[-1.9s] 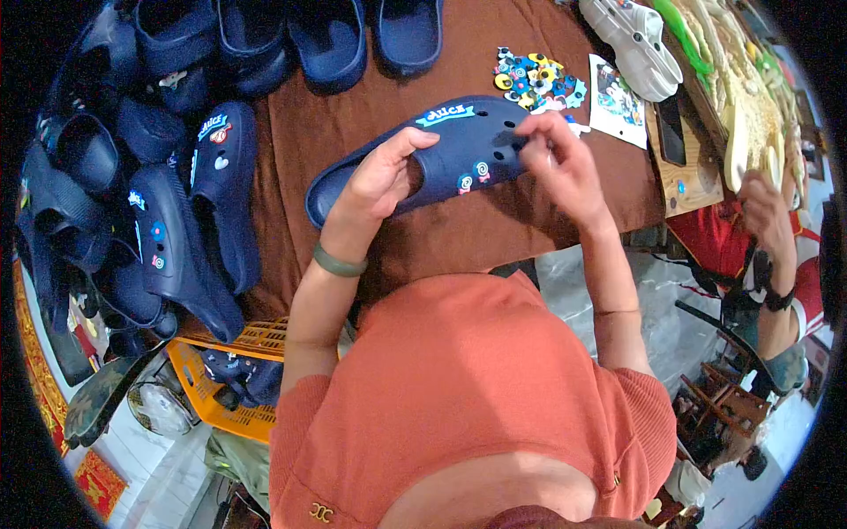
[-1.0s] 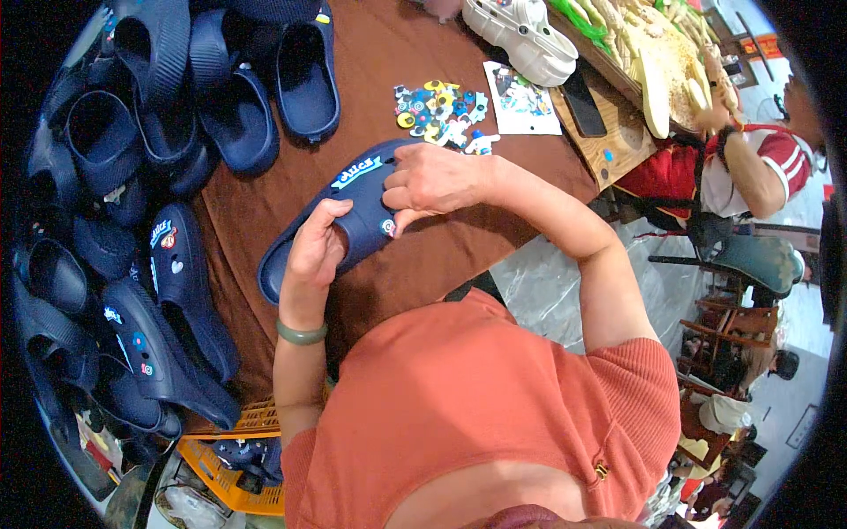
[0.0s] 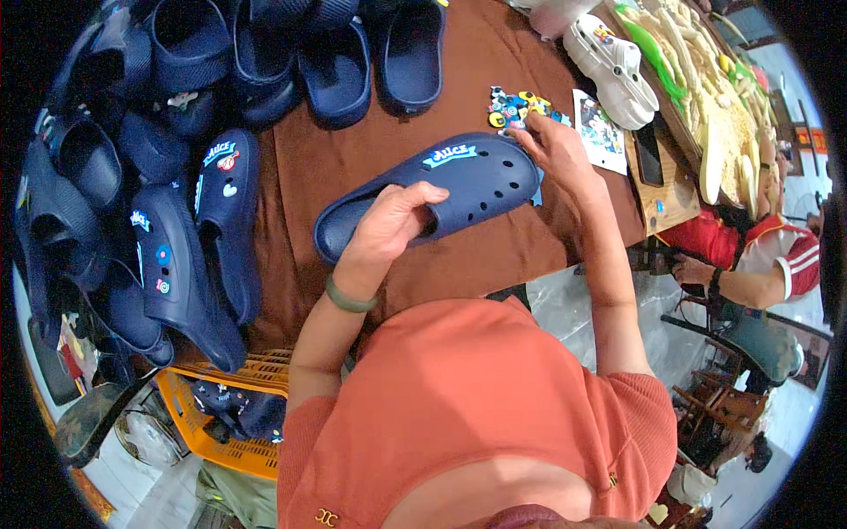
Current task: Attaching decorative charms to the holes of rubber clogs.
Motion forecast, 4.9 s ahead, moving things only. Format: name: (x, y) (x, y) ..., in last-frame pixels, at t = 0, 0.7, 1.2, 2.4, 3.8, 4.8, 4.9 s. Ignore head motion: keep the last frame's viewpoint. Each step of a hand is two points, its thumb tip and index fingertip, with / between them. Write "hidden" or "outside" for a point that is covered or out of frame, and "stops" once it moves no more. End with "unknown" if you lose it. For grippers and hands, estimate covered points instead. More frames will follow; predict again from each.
navy rubber clog: (430, 189) (435, 199) (430, 196) (450, 189) (439, 191) stops
Alice banner charm: (450, 155) (456, 163) (436, 138) (537, 135) hidden hidden hidden
left hand: (439, 190)/(458, 188) (444, 217)/(453, 187) (434, 200)/(439, 182) (464, 234)/(475, 199) (474, 229)/(478, 188) (475, 230)/(478, 207) (472, 231)/(476, 208)
right hand: (511, 132)/(530, 130) (455, 178)/(441, 140) (435, 152)/(443, 150) (531, 145)/(534, 131) (529, 184)/(525, 170) (511, 181)/(506, 167) (510, 181)/(506, 168)

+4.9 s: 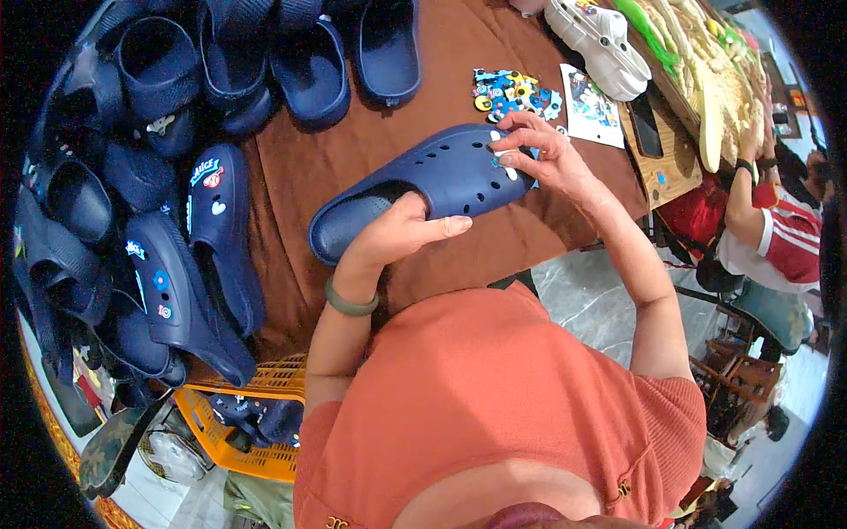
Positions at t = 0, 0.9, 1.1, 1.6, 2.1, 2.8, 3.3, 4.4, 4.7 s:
navy rubber clog: (423, 184) (426, 189) (426, 192) (431, 187) (436, 183) (442, 186) (445, 185) (435, 186) (435, 187)
white cartoon character charm: (504, 156) (513, 171) (510, 170) (507, 156) stops
left hand: (468, 221)/(470, 197) (475, 249)/(474, 217) (474, 249)/(476, 218) (467, 227)/(466, 194) (456, 224)/(458, 190) (451, 226)/(451, 204) (448, 225)/(448, 203) (457, 229)/(454, 208) (458, 228)/(455, 207)
right hand: (503, 166)/(498, 152) (502, 172)/(501, 127) (499, 164)/(500, 122) (521, 169)/(521, 139) (552, 162)/(558, 150) (534, 156)/(543, 139) (545, 151)/(554, 143) (550, 149)/(551, 141) (531, 134)/(529, 123)

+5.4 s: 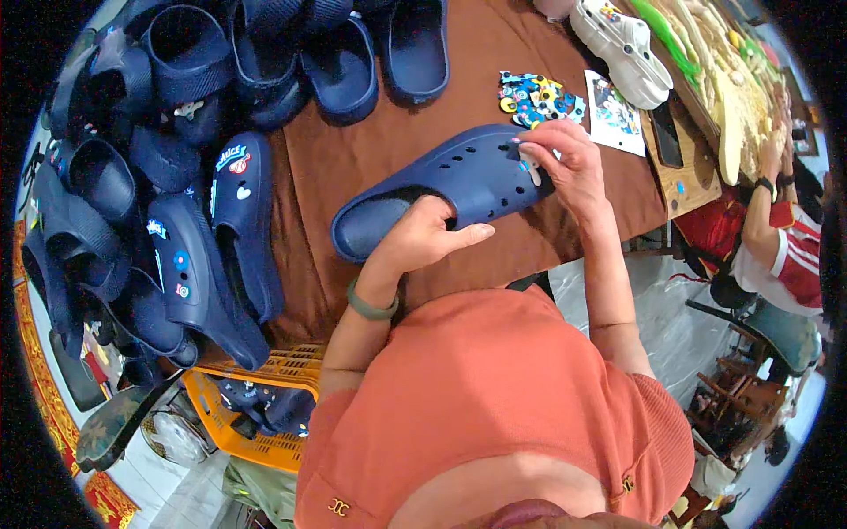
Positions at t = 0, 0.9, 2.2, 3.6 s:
small blue, white and pink charm: (517, 142) (460, 156) (466, 141) (466, 141)
blue flower charm: hidden hidden (533, 116) (495, 133)
right hand: (528, 146)/(526, 135) (469, 162)/(477, 158) (536, 126)/(525, 111) (508, 142)/(505, 124)

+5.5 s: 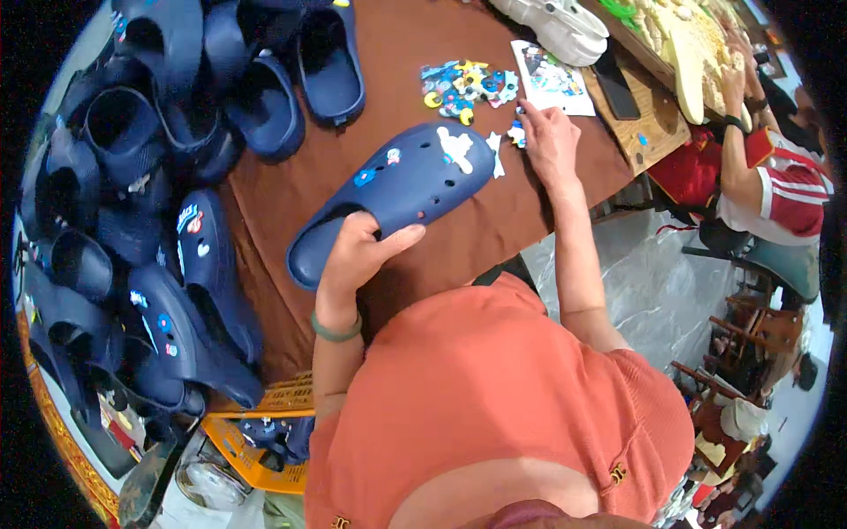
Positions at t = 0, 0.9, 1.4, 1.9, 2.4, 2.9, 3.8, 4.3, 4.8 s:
navy rubber clog: (393, 194) (375, 188) (376, 188) (378, 186) (381, 182) (377, 184) (376, 185) (377, 189) (375, 182)
white heart charm: (520, 110) (442, 163) (438, 166) (436, 169) (434, 161) stops
blue hat charm with pink band: hidden hidden hidden hidden (483, 99) (486, 110) (416, 200) (420, 200) (413, 188)
left hand: (417, 233)/(413, 223) (412, 207)/(413, 203) (413, 208)/(415, 201) (411, 213)/(411, 206) (399, 203)/(403, 195) (399, 202)/(403, 197) (407, 225)/(410, 209) (412, 224)/(402, 221) (412, 195)/(397, 215)
right hand: (522, 119)/(524, 103) (450, 172)/(448, 159) (454, 187)/(446, 166) (450, 190)/(442, 170) (488, 105)/(486, 99) (487, 115)/(488, 106) (425, 200)/(426, 189) (424, 201)/(442, 203) (425, 195)/(432, 200)

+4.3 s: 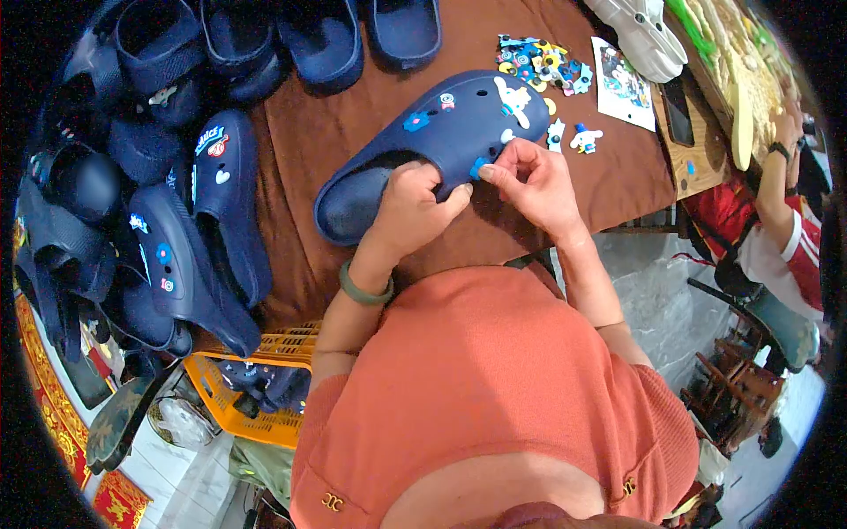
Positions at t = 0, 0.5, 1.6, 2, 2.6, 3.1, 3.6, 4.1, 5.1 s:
navy rubber clog: (434, 145) (434, 137) (431, 156) (437, 149) (349, 127) hidden outside outside outside
left hand: (465, 191)/(452, 185) (470, 160)/(446, 178) (350, 178)/(326, 161) (341, 203)/(329, 198) (261, 263)/(245, 214) (129, 46)/(124, 41) (175, 5)/(140, 32) (232, 15)/(143, 33) (243, 68)/(185, 57)
right hand: (481, 169)/(498, 176) (482, 163)/(487, 171) (531, 157)/(535, 163) (515, 158)/(524, 159) (514, 162)/(526, 166) (513, 164)/(522, 168) (510, 164)/(520, 167) (512, 166)/(522, 169) (509, 159)/(520, 163)

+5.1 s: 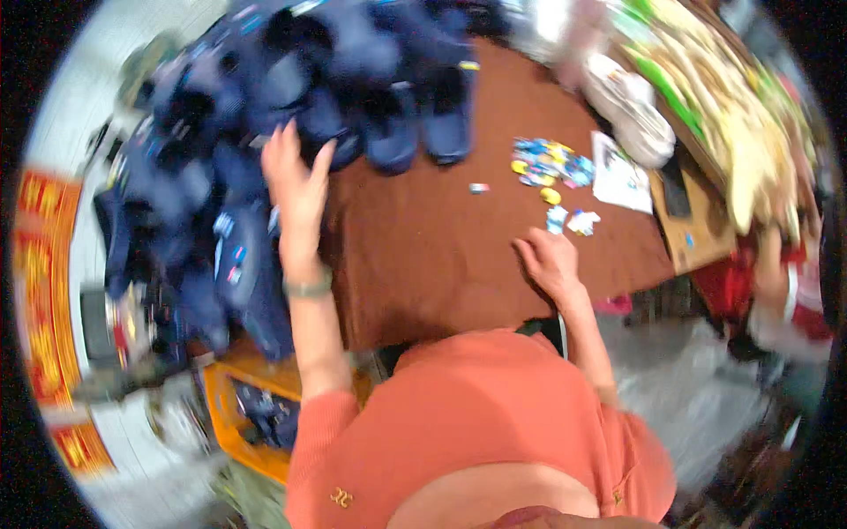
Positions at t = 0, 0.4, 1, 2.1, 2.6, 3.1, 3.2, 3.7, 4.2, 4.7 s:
navy rubber clog: (158, 98) (158, 98) (158, 98) (158, 98) (158, 98) (158, 98) (158, 98) (158, 98) (181, 84) (168, 108)
left hand: (328, 144)/(289, 123) (429, 230)/(419, 225) (460, 213)/(438, 222) (481, 205)/(465, 209) (487, 208)/(470, 214) (470, 218)/(458, 216) (462, 216)/(451, 216) (159, 126)/(182, 127) (152, 118)/(180, 108) (201, 144)/(193, 139)
right hand: (519, 241)/(529, 245) (506, 242)/(518, 243) (500, 236)/(510, 233) (522, 226)/(534, 227) (524, 236)/(527, 232) (473, 207)/(472, 204) (468, 207)/(467, 204) (456, 215)/(458, 210) stops

